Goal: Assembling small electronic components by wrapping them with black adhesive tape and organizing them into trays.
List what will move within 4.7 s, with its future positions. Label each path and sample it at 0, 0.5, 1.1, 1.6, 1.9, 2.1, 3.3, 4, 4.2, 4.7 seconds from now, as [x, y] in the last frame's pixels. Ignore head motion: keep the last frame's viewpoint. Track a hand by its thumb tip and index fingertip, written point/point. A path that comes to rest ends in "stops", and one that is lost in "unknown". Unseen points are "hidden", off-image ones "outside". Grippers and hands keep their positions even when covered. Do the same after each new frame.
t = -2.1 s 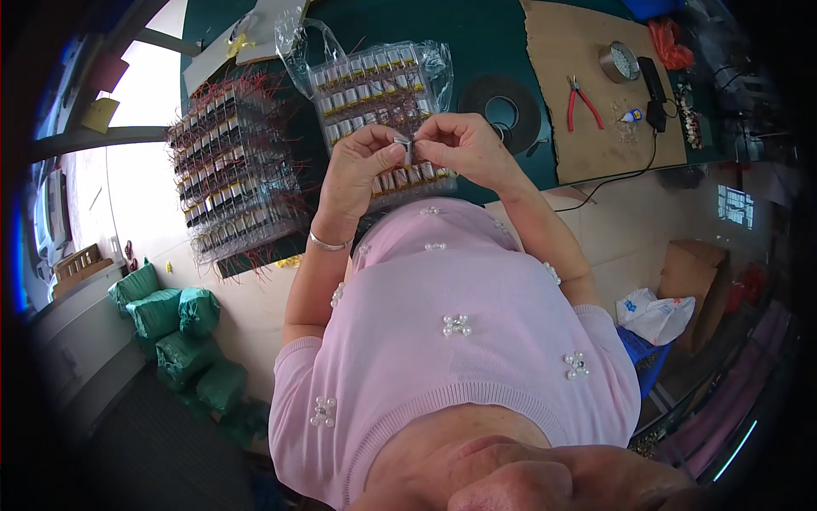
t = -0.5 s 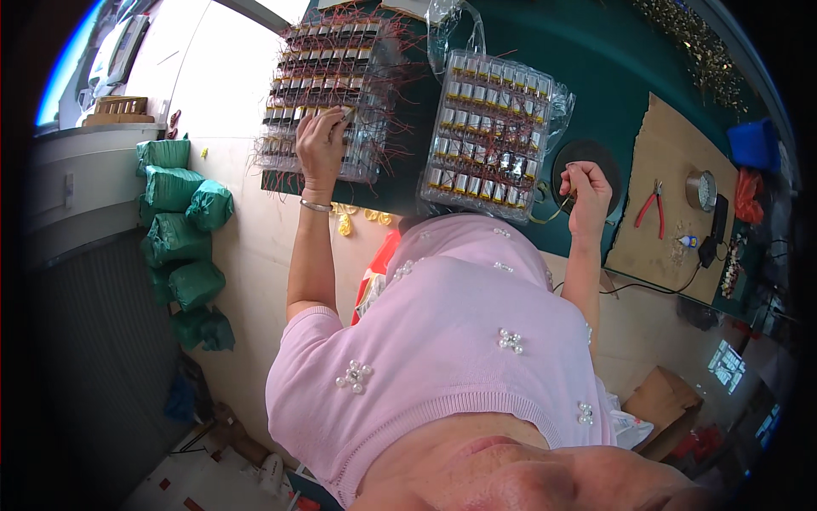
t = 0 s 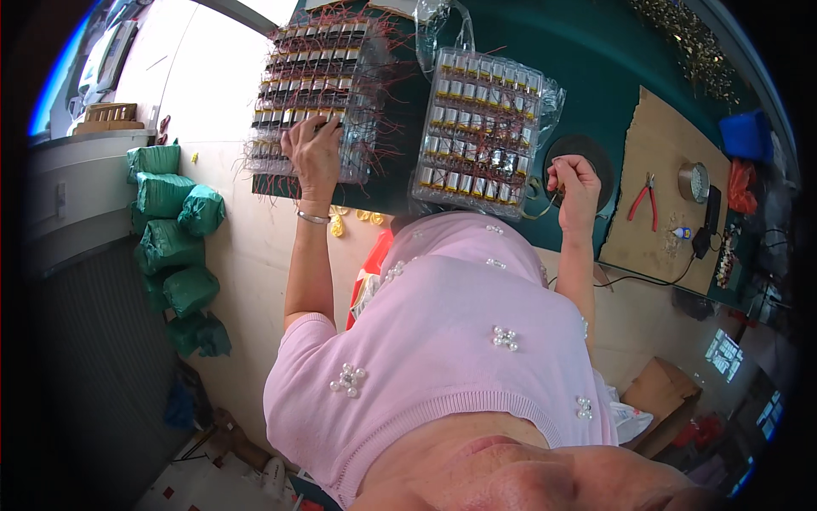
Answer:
black tape strip with yellow backing: [544, 207] [535, 203] [541, 179] [532, 202] [533, 207] [525, 198] [572, 216] [526, 153] [520, 157] [546, 168]
left hand: [338, 131]/[336, 121] [432, 127]/[431, 124] [540, 185]/[541, 187] [536, 199]/[537, 199] [532, 200]/[531, 202] [529, 177]/[531, 181] [520, 171]/[526, 155] [502, 166]/[506, 156] [498, 166]/[506, 150] [504, 173]/[515, 154]
right hand: [560, 162]/[556, 163] [547, 168]/[543, 162] [551, 178]/[551, 174] [560, 173]/[562, 147] [596, 163]/[593, 146] [549, 169]/[544, 162] [602, 184]/[599, 179] [538, 163]/[534, 161] [531, 171]/[528, 169] [528, 180]/[524, 176]

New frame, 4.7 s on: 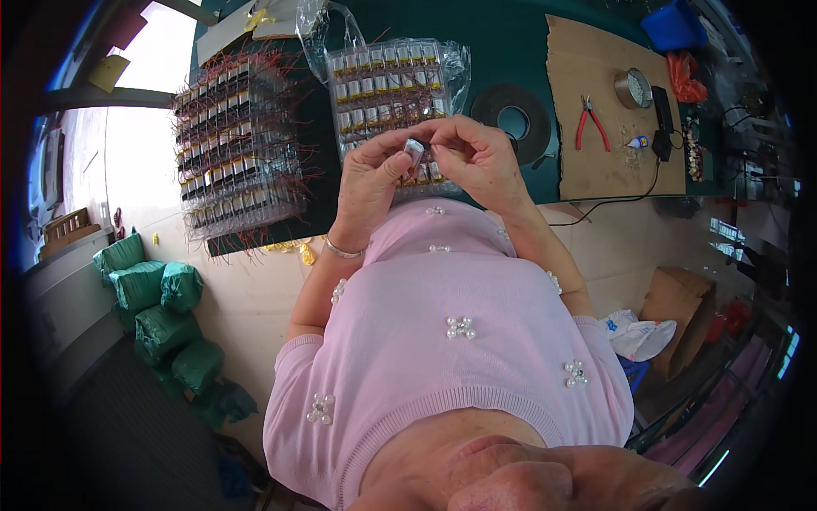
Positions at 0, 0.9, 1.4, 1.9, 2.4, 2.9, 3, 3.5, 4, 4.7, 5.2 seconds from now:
small silver battery with red wires: [414, 152] [409, 140] [416, 132] [410, 147] [406, 156] [411, 150] [415, 154] [171, 217] [166, 227] [192, 222] hidden
black tape strip with yellow backing: [453, 134] [507, 138] [475, 121] [474, 123] [494, 136] [459, 124] [462, 130] [476, 157] [476, 163] [473, 163] [430, 155]
left hand: [410, 156]/[419, 132] [405, 146]/[407, 135] [408, 143]/[405, 128] [410, 155]/[409, 142] [399, 155]/[400, 148] [408, 159]/[408, 148] [412, 164]/[408, 152] [166, 224]/[167, 223] [167, 232]/[163, 232] [204, 226]/[194, 223] [416, 145]/[422, 143]
right hand: [439, 153]/[433, 151] [426, 153]/[427, 144] [429, 138]/[428, 131] [430, 149]/[430, 144] [417, 161]/[413, 156] [424, 151]/[424, 151] [445, 130]/[446, 132] [473, 101]/[473, 105] [470, 108]/[470, 112] [467, 110]/[467, 114] [432, 130]/[426, 127]

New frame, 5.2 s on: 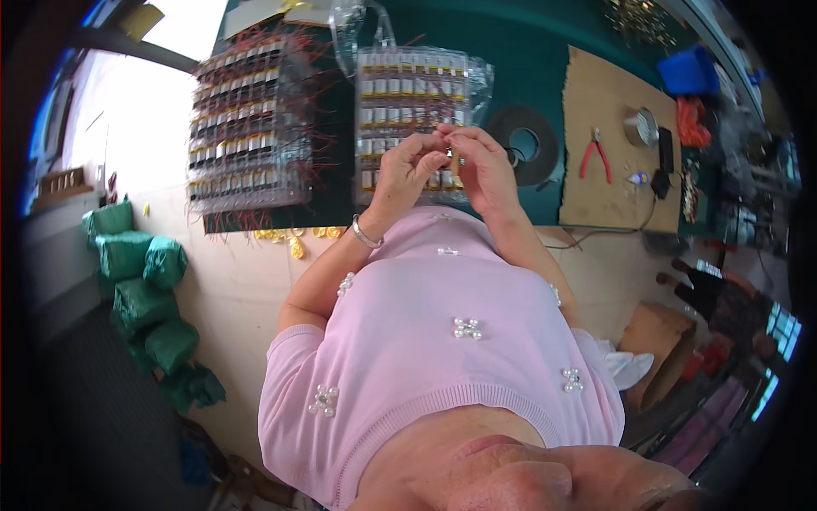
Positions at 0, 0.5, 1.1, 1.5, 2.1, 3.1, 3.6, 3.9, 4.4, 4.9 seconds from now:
small silver battery with red wires: hidden hidden hidden hidden hidden [370, 178] [333, 148] [401, 132] [432, 133] [460, 135]
black tape strip with yellow backing: [454, 162] [469, 157] [457, 176] [457, 160] [463, 166] [480, 176] [486, 174] [474, 127] [551, 167] [536, 150]
left hand: [444, 150]/[449, 149] [469, 157]/[470, 158] [453, 158]/[461, 162] [459, 164]/[464, 162] [452, 166]/[457, 156] [366, 186]/[365, 169] [333, 153]/[325, 136] [393, 133]/[397, 119] [437, 118]/[440, 105] [454, 138]/[464, 116]
right hand: [460, 139]/[455, 135] [478, 142]/[476, 136] [461, 145]/[456, 144] [460, 149]/[455, 146] [464, 149]/[460, 142] [476, 144]/[471, 137] [480, 142]/[475, 135] [484, 139]/[479, 131] [577, 121]/[580, 111] [480, 142]/[478, 138]

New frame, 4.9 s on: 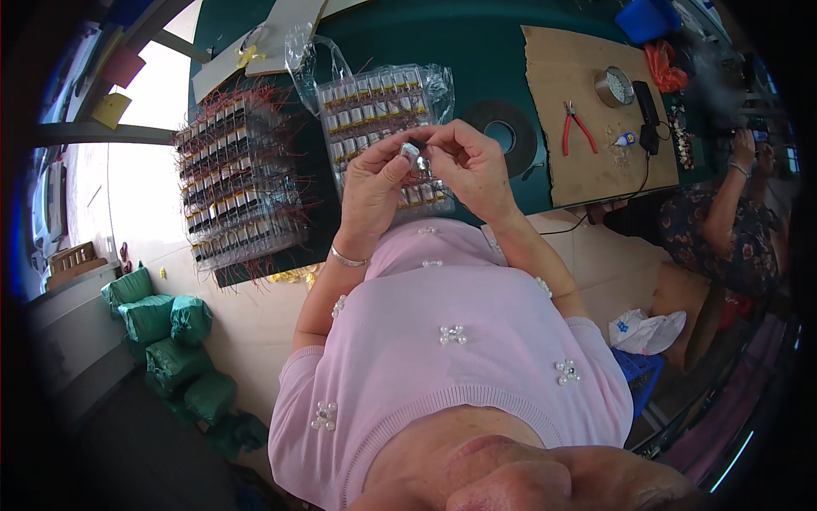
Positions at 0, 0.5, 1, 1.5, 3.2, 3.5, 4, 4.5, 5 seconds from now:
small silver battery with red wires: [410, 152] [411, 152] [404, 146] [409, 142] [422, 152] [361, 150] [193, 236] [208, 246] [209, 250]
black tape strip with yellow backing: [482, 145] [467, 134] [454, 125] [454, 121] [465, 131] [473, 171] [475, 186] [472, 184] [468, 181]
left hand: [404, 157]/[411, 132] [409, 158]/[420, 137] [398, 149]/[401, 141] [403, 152]/[400, 142] [421, 163]/[415, 153] [355, 150]/[351, 143] [195, 243]/[188, 238] [215, 252]/[209, 248] [219, 255]/[212, 252]
right hand: [431, 153]/[428, 150] [433, 158]/[429, 155] [418, 159]/[419, 149] [418, 148]/[419, 142] [431, 154]/[432, 151] [470, 111]/[471, 117] [476, 130]/[473, 135] unknown

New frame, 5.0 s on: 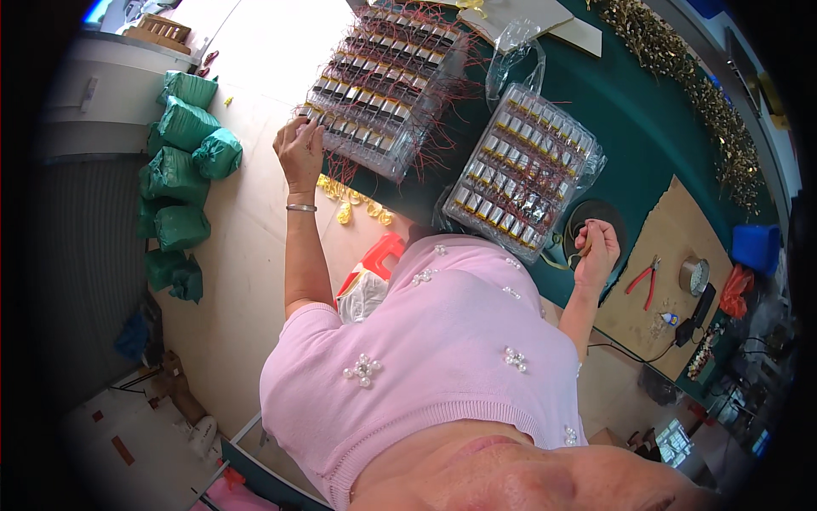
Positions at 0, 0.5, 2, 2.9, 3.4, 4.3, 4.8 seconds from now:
black tape strip with yellow backing: [566, 256] [569, 253] [549, 251] [597, 253] [574, 257] [599, 204] [589, 255]
left hand: [319, 129]/[315, 122] [345, 120]/[340, 112] [560, 231]/[559, 232] [498, 183]/[501, 179] [466, 204]/[477, 187] [526, 181]/[552, 171] [516, 175]/[561, 180]

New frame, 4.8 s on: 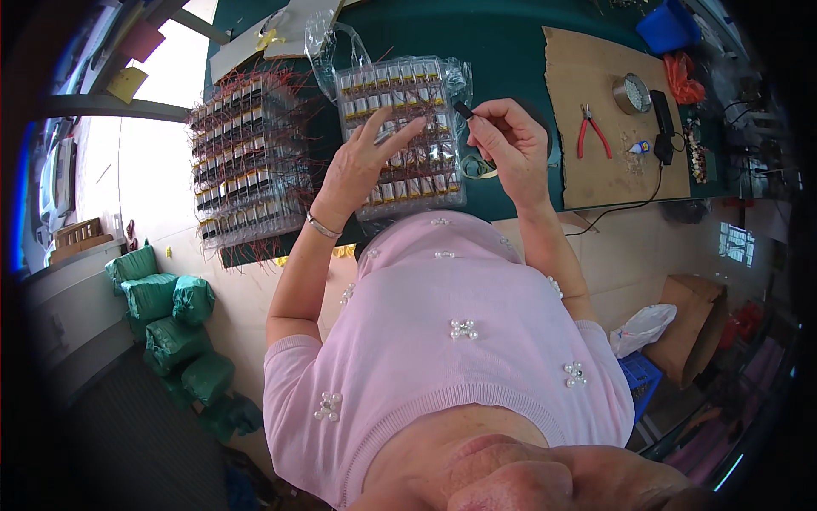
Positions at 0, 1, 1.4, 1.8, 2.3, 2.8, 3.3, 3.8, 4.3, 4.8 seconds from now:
small silver battery with red wires: hidden [430, 151] [431, 153] [430, 154] [425, 146] [419, 137] [418, 136] [416, 143] stops
black tape strip with yellow backing: [475, 164] [440, 140] [442, 146] [462, 138] [488, 129] [478, 127] [476, 129] [474, 131] [478, 131] [481, 135]
left hand: [378, 148]/[412, 120] [429, 158]/[429, 129] [429, 164]/[432, 138] [429, 163]/[433, 142] [419, 151]/[425, 142] [415, 145]/[413, 133] [420, 147]/[421, 124] [397, 120]/[429, 134] [416, 154]/[432, 134] [408, 168]/[410, 133]
right hand: [474, 125]/[471, 119] [453, 147]/[450, 147] [452, 155]/[449, 152] [450, 156]/[447, 154] [440, 157]/[442, 151] [436, 153]/[436, 146] [435, 153]/[432, 149] [427, 159]/[426, 150] [433, 157]/[433, 151] [436, 159]/[431, 155]

